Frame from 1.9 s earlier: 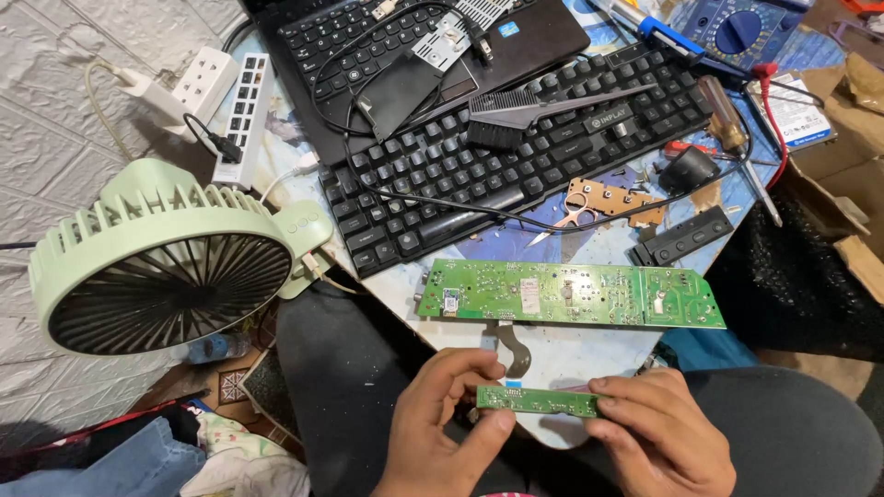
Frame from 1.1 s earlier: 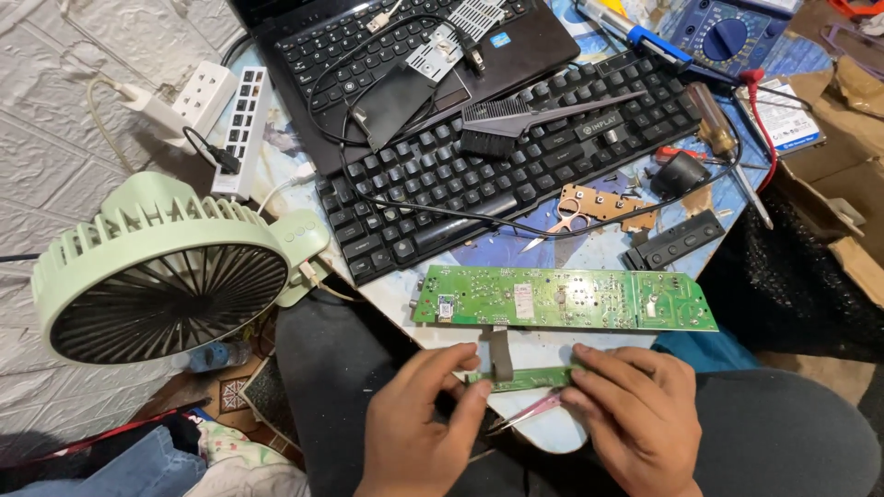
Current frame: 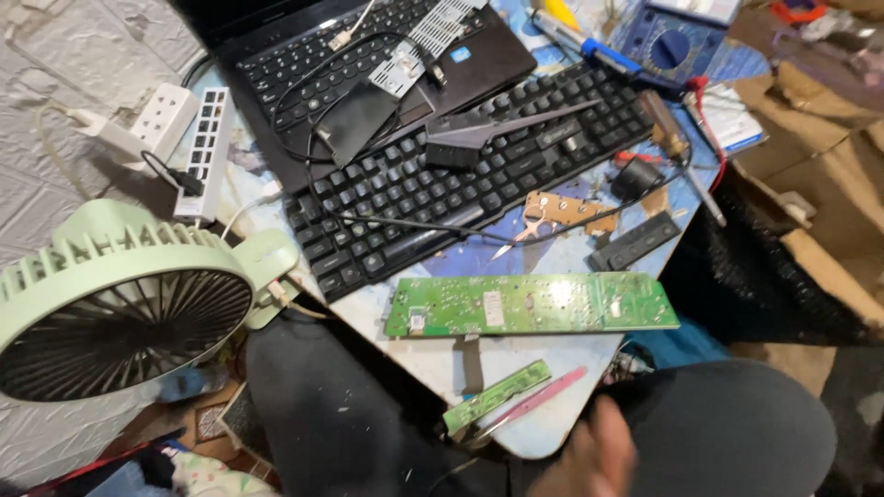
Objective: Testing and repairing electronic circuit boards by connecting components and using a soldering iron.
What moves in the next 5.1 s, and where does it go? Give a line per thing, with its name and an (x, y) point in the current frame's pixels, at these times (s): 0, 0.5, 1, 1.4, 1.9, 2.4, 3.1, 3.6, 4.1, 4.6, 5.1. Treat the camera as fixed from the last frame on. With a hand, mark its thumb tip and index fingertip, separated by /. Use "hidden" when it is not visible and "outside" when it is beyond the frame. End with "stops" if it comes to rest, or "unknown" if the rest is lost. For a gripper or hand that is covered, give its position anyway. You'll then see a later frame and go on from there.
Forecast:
long green circuit board: (530, 305) (530, 305) (527, 301) (523, 324) (503, 326) (500, 330) (534, 324) stops
brown button circuit board with ribbon cable: (572, 213) (572, 213) (572, 213) (572, 213) (572, 213) (572, 213) (572, 208) (556, 209) (599, 178) (675, 209) (653, 338)
black plastic button panel: (635, 243) (635, 243) (635, 243) (635, 243) (635, 243) (635, 243) (618, 259) (617, 261) (620, 252) (594, 219) (594, 219)
small metal scissors: (524, 233) (524, 233) (524, 233) (524, 233) (524, 233) (532, 230) (547, 224) (541, 237) stops
left hand: (659, 445)/(651, 398) (421, 367)/(404, 331) (406, 337)/(400, 303) (405, 362)/(400, 330) (416, 369)/(416, 318) (415, 361)/(414, 313) (415, 356)/(413, 309) (415, 357)/(405, 308) (419, 358)/(403, 306) (423, 359)/(410, 313) (501, 382)/(484, 343)
right hand: outside/(815, 414) (668, 345)/(692, 303) (661, 323)/(664, 303) (659, 341)/(661, 327) (541, 411)/(485, 302) (495, 345)/(460, 252) (595, 192)/(581, 174) (575, 216)/(560, 184) (591, 188)/(591, 175) (675, 211)/(695, 219) (643, 341)/(683, 347)

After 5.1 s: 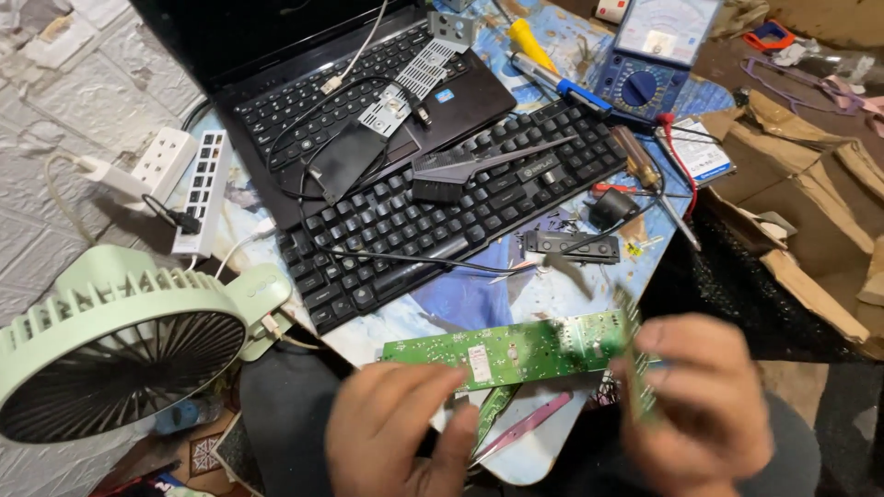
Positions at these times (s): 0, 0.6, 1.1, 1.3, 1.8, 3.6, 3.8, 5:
brown button circuit board with ribbon cable: (631, 362) (570, 413) (568, 415) (557, 422) (565, 466) outside outside (669, 428)
left hand: (475, 414)/(460, 375) (534, 414)/(523, 338) (535, 420)/(520, 336) (531, 424)/(513, 335) (537, 434)/(523, 345) (489, 450)/(477, 412) (525, 402)/(520, 321) (431, 458)/(427, 428)
right hand: (616, 368)/(651, 374) (536, 458)/(525, 461) (527, 468)/(518, 462) (553, 459)/(556, 455) (579, 444)/(589, 434) outside outside/(646, 494) (688, 450)/(674, 409)

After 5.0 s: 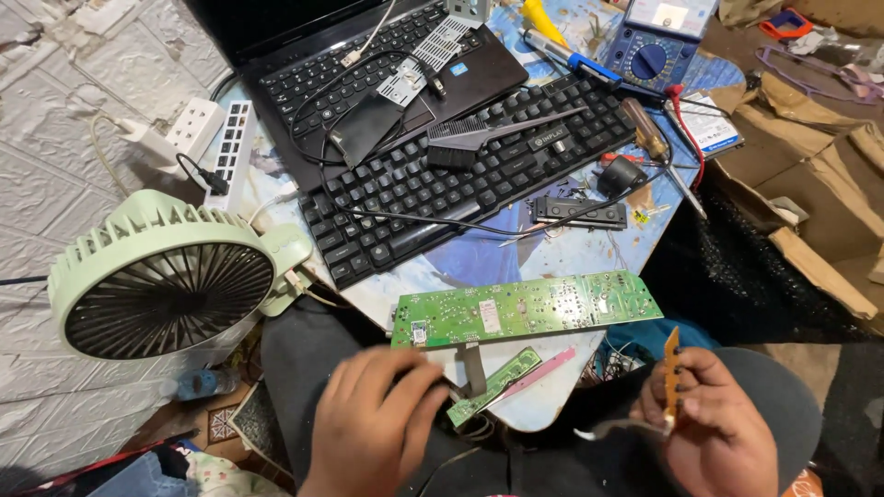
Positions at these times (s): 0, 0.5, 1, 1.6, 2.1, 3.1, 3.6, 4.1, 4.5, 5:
long green circuit board: (525, 309) (561, 305) (542, 266) (560, 247) (558, 258) (553, 255) (536, 262) (514, 280) stops
brown button circuit board with ribbon cable: (671, 377) (621, 471) (574, 464) (576, 461) (596, 386) (563, 304) stops
perforated metal bracket with black sheet: (402, 84) (402, 84) (402, 84) (402, 84) (402, 84) (402, 84) (402, 84) (403, 86) (405, 75) (466, 51)
left hand: (445, 388)/(442, 364) (540, 325)/(550, 285) (557, 304)/(540, 241) (578, 294)/(562, 191) (576, 300)/(559, 207) (556, 286)/(526, 257) (546, 261)/(515, 238) (363, 156)/(343, 130) (350, 116)/(340, 123) (426, 113)/(452, 106)
right hand: (690, 397)/(677, 362) (610, 410)/(592, 411) (571, 404)/(567, 409) (578, 401)/(568, 396) (611, 358)/(603, 343) (567, 318)/(570, 296) (582, 326)/(585, 305) (602, 350)/(603, 332) (595, 359)/(595, 341) (600, 367)/(599, 352)

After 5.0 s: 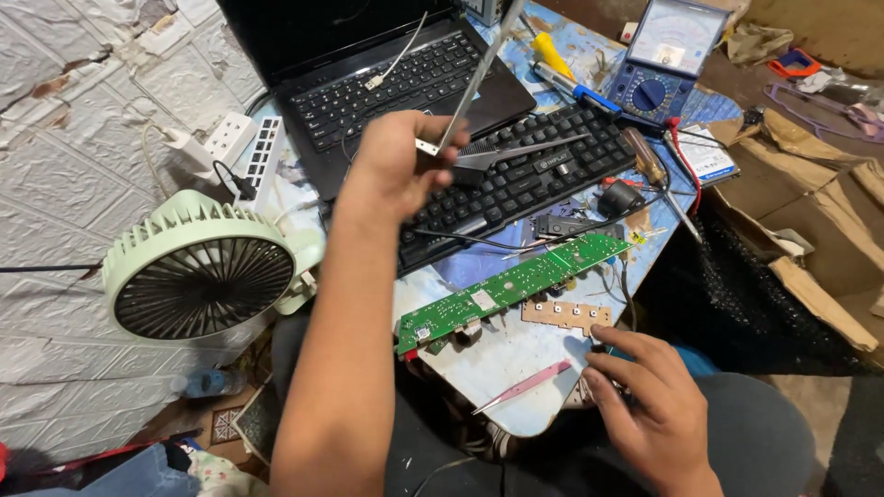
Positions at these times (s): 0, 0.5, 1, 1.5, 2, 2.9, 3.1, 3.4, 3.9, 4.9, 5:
long green circuit board: (511, 287) (511, 287) (511, 287) (511, 287) (511, 287) (511, 287) (511, 287) (511, 287) (511, 287) (489, 297) (486, 298)
perforated metal bracket with black sheet: (477, 79) (509, 70) (558, 181) (532, 231) (517, 241) (504, 248) (505, 253) (542, 234) (518, 222) (500, 246) (501, 241)
left hand: (437, 132)/(461, 127) (471, 165)/(494, 124) (419, 283)/(426, 228) (393, 315)/(403, 268) (398, 315)/(350, 244) (360, 334)/(377, 290) (404, 358)/(410, 308) (491, 374)/(499, 350) (374, 325)/(375, 291) (425, 348)/(402, 295) (417, 342)/(397, 296)
right hand: (589, 371)/(589, 358) (626, 362)/(624, 348) (680, 267)/(671, 243) (720, 195)/(673, 170) (678, 195)/(641, 198) (707, 177)/(672, 205) (759, 152)/(664, 99) (547, 298)/(489, 287) (577, 255)/(536, 206) (549, 269)/(512, 225) (558, 267)/(522, 224)

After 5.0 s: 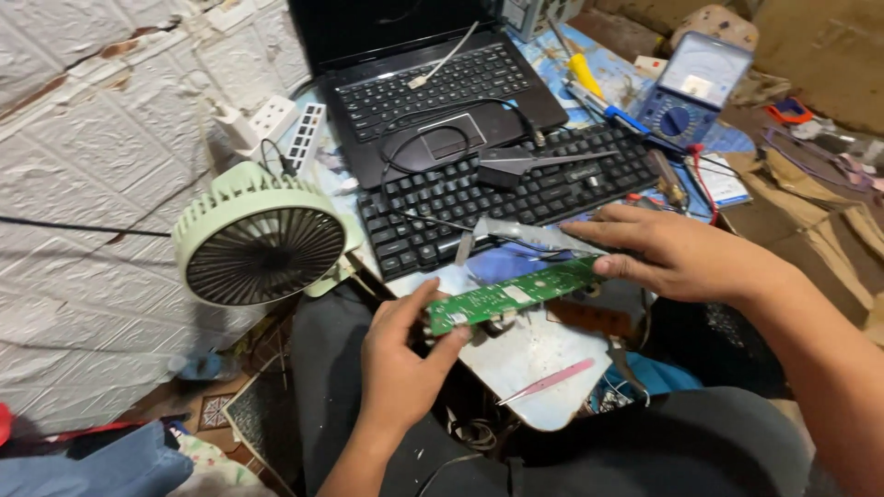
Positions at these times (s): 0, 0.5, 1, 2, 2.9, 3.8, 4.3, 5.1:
small narrow green circuit board: hidden (524, 308) (551, 331) (551, 327) (549, 349) (551, 330) (553, 346) (556, 375)
long green circuit board: (526, 291) (577, 263) (613, 290) (583, 287) (593, 308) (541, 281) (549, 250) (556, 257)
brown button circuit board with ribbon cable: (590, 318) (590, 318) (590, 318) (575, 317) (581, 317) (578, 322) (571, 325) hidden
perforated metal bracket with black sheet: (550, 237) (628, 221) (719, 242) (593, 269) (599, 279) (586, 275) (579, 289) (582, 295)
left hand: (458, 328)/(440, 283) (498, 266)/(479, 228) (537, 267)/(532, 222) (552, 280)/(546, 213) (568, 293)/(562, 239) (531, 284)/(534, 221) (521, 271)/(546, 239) (533, 297)/(539, 247)
right hand: (599, 267)/(562, 226) (672, 269)/(645, 222) (752, 296)/(722, 242) (635, 313)/(603, 251) (634, 356)/(607, 272) (611, 331)/(604, 255) (601, 337)/(594, 262) (602, 341)/(595, 264)

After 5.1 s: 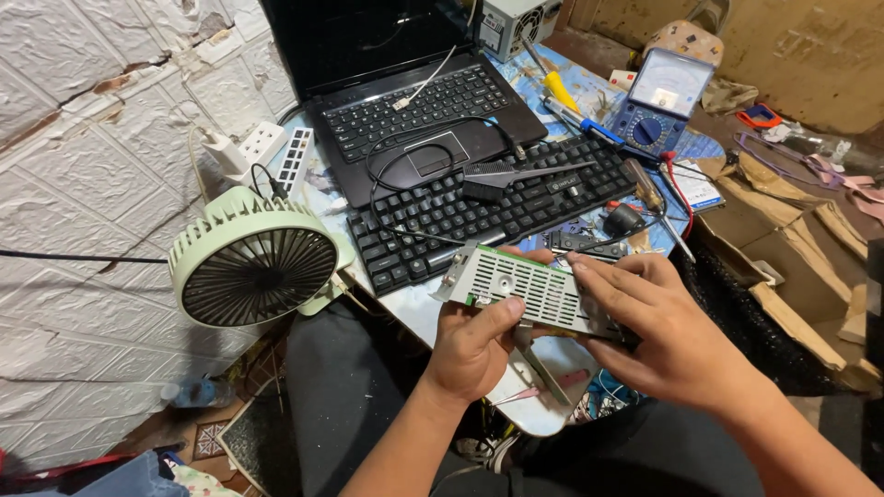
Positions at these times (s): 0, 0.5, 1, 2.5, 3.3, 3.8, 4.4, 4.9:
small narrow green circuit board: (544, 376) (538, 376) (520, 372) (510, 316) (522, 319) (519, 328) (530, 326) (532, 321)
long green circuit board: (537, 262) (547, 276) (554, 296) (548, 276) (556, 270) (552, 270) (556, 263) (559, 264)
perforated metal bracket with black sheet: (564, 297) (570, 306) (562, 299) (550, 265) (557, 262) (554, 260) (559, 253) (562, 254)
left hand: (516, 301)/(520, 253) (518, 320)/(518, 263) (482, 304)/(479, 252) (480, 265)/(460, 249) (475, 257)/(474, 270) (471, 251)/(483, 271) (470, 248)/(486, 264) (474, 244)/(486, 262)
right hand: (585, 340)/(573, 267) (590, 348)/(578, 276) (640, 368)/(652, 256) (702, 338)/(678, 272) (666, 312)/(685, 271) (664, 313)/(693, 268) (666, 313)/(704, 264) (683, 300)/(709, 257)

